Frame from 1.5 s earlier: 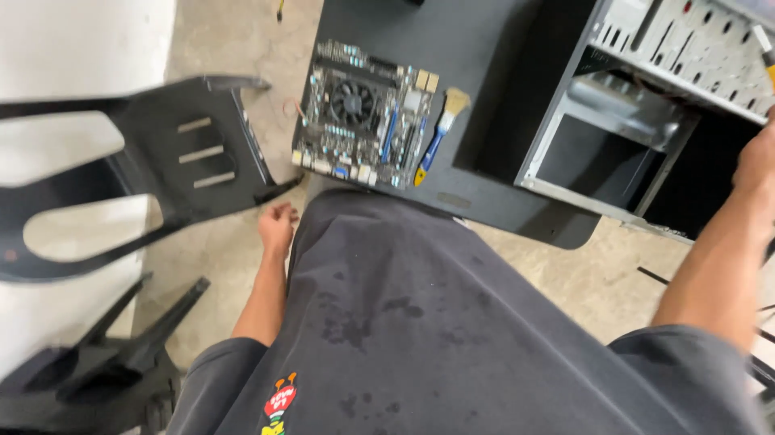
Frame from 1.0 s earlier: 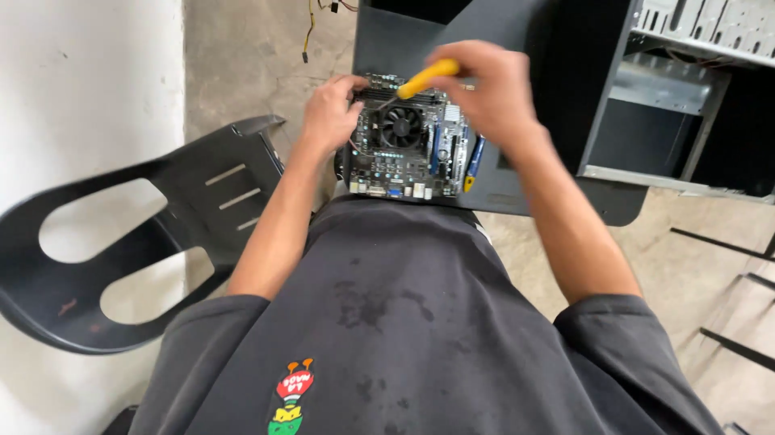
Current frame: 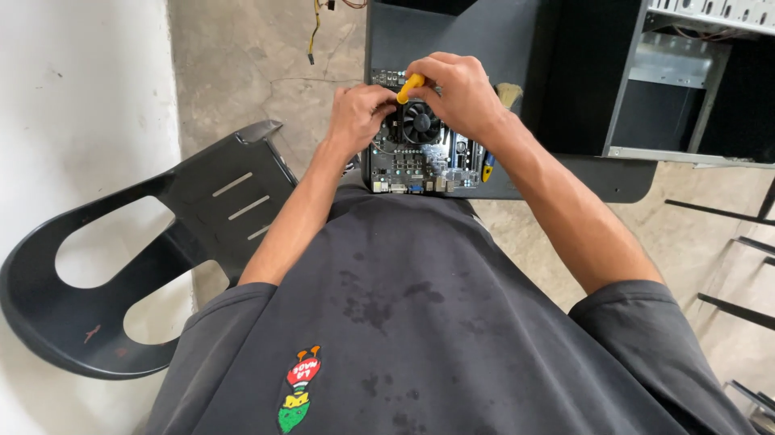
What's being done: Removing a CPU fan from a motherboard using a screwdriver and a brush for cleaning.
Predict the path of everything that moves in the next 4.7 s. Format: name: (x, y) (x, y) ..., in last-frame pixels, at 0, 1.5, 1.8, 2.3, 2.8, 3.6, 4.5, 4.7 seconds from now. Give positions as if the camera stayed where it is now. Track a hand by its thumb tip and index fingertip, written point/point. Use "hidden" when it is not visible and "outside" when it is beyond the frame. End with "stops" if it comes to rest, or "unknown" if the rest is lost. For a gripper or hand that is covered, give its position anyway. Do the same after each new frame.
yellow-handled screwdriver: (408, 89) (400, 108) (400, 108) (399, 110) (398, 112) (406, 110) (397, 100) (399, 105)
left hand: (393, 106)/(399, 103) (428, 150)/(408, 92) (418, 142)/(405, 77) (405, 152)/(408, 88) (406, 147)/(412, 99) (404, 150)/(414, 104) (400, 111)/(395, 110) (416, 125)/(402, 103)
right hand: (407, 90)/(410, 76) (405, 100)/(423, 106) (409, 95)/(420, 97) (418, 106)/(428, 120) (407, 69)/(396, 106) (406, 110)/(431, 113) (412, 96)/(405, 92) (415, 102)/(420, 101)

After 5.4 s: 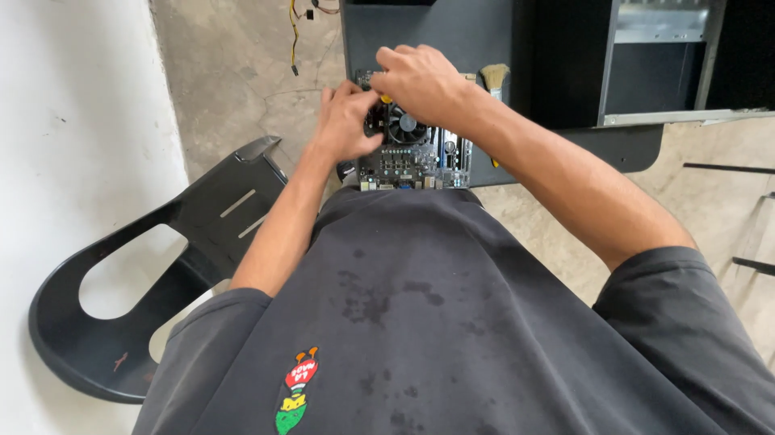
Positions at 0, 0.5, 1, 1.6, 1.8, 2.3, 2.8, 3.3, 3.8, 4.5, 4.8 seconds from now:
yellow-handled screwdriver: (386, 98) (386, 98) (384, 105) (387, 102) (389, 103) (389, 102) (395, 99) (395, 99) (470, 63) (551, 175) (553, 169)
left hand: (377, 138)/(376, 107) (384, 145)/(375, 93) (389, 144)/(368, 94) (391, 145)/(370, 93) (392, 144)/(372, 93) (393, 144)/(372, 92) (383, 145)/(381, 94) (377, 107)/(384, 96) (403, 76)/(400, 62) outside outside
right hand: (399, 88)/(391, 91) (387, 89)/(397, 92) (372, 96)/(414, 97) (395, 95)/(369, 86) (405, 96)/(393, 94) (394, 97)/(394, 92) (398, 96)/(399, 87) (390, 96)/(408, 87) (484, 63)/(480, 52) (565, 179)/(556, 176) (566, 174)/(559, 169)

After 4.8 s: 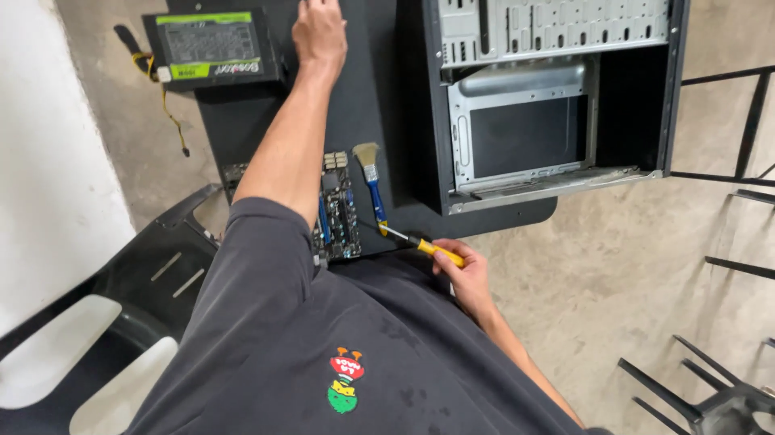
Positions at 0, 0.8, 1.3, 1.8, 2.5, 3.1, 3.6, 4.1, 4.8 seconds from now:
yellow-handled screwdriver: (426, 247) (218, 223) (235, 230) (250, 228) (252, 235) hidden hidden hidden hidden
motherboard with CPU fan: (332, 210) (317, 195) (323, 187) (327, 184) (330, 180) (331, 178) (326, 179) (335, 171) (313, 190)
left hand: (343, 22)/(331, 4) (245, 227)/(238, 234) (253, 229)/(252, 232) (249, 228)/(259, 221) (259, 225)/(255, 220) (261, 226)/(256, 217) (249, 227)/(256, 224) (269, 214)/(265, 215) (241, 242)/(240, 241)
right hand: (437, 253)/(434, 244) (218, 229)/(215, 218) (233, 236)/(234, 227) (246, 235)/(265, 222) (247, 229)/(281, 232) (245, 243)/(267, 234) (250, 237)/(268, 231) (269, 245)/(284, 233) (241, 234)/(235, 239)

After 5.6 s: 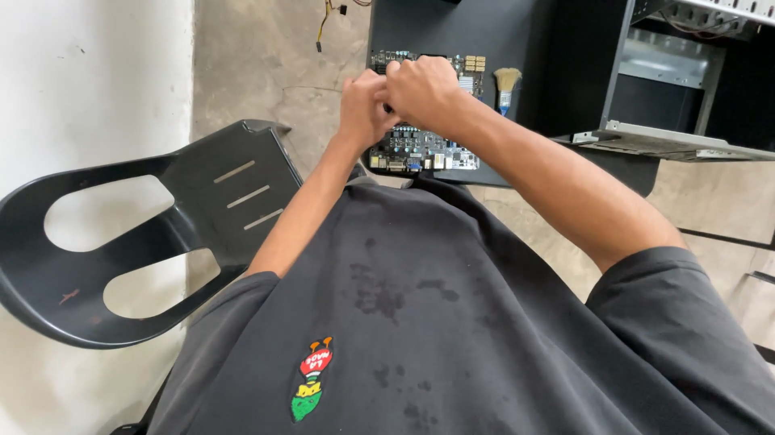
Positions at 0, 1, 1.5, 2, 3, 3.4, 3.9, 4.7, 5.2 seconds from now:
yellow-handled screwdriver: hidden hidden hidden (394, 98) hidden hidden hidden (408, 88) (478, 49)
left hand: (407, 109)/(398, 103) (386, 113)/(384, 109) (387, 116)/(384, 111) (383, 107)/(381, 116) (386, 106)/(385, 109) (382, 108)/(380, 110) (388, 107)/(382, 106) (387, 106)/(381, 106) (392, 102)/(388, 103)
right hand: (394, 94)/(407, 87) (403, 89)/(412, 94) (407, 90)/(405, 88) (373, 112)/(407, 88) (403, 97)/(374, 88) (377, 100)/(407, 90) (391, 97)/(406, 81) (432, 76)/(420, 95) (487, 33)/(478, 39)

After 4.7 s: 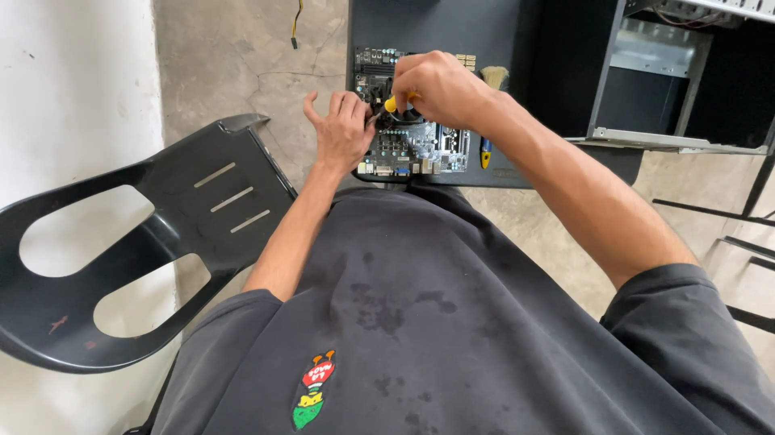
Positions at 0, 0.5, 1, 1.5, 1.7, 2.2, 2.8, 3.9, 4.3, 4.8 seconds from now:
yellow-handled screwdriver: (392, 104) (465, 68) (483, 67) outside outside outside (486, 61) (468, 64) (455, 69) (446, 57)
small metal screw: hidden hidden (444, 75) (470, 13) outside outside hidden hidden hidden hidden
left hand: (371, 115)/(364, 116) (375, 112)/(372, 113) (445, 73)/(447, 75) (455, 32)/(450, 22) (393, 99)/(390, 88) (371, 111)/(371, 100) (411, 129)/(409, 75) (421, 126)/(420, 82) (432, 124)/(430, 75) (443, 76)/(430, 89)
right hand: (417, 91)/(405, 111) (473, 53)/(463, 57) (453, 71)/(454, 61) outside outside outside (469, 65)/(475, 60) (450, 70)/(456, 65) (441, 80)/(457, 65) (434, 53)/(465, 71)

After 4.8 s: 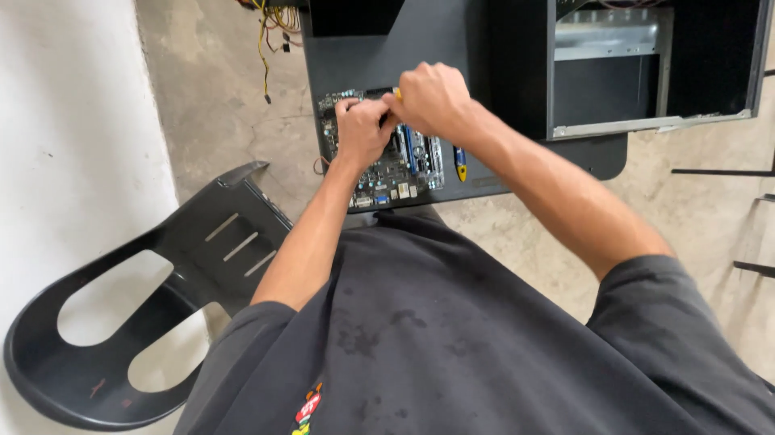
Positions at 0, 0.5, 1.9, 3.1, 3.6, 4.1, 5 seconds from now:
yellow-handled screwdriver: (397, 93) hidden hidden hidden (405, 112) stops
left hand: (399, 110)/(390, 124) (393, 156)/(390, 104) (394, 160)/(397, 122) (391, 157)/(386, 97) (396, 157)/(388, 99) (388, 158)/(384, 120) (391, 156)/(387, 118)
right hand: (384, 93)/(418, 102) (395, 103)/(413, 106) (399, 118)/(416, 102) (403, 104)/(394, 92) (412, 98)/(415, 98) (388, 112)/(409, 90) (406, 104)/(418, 101)

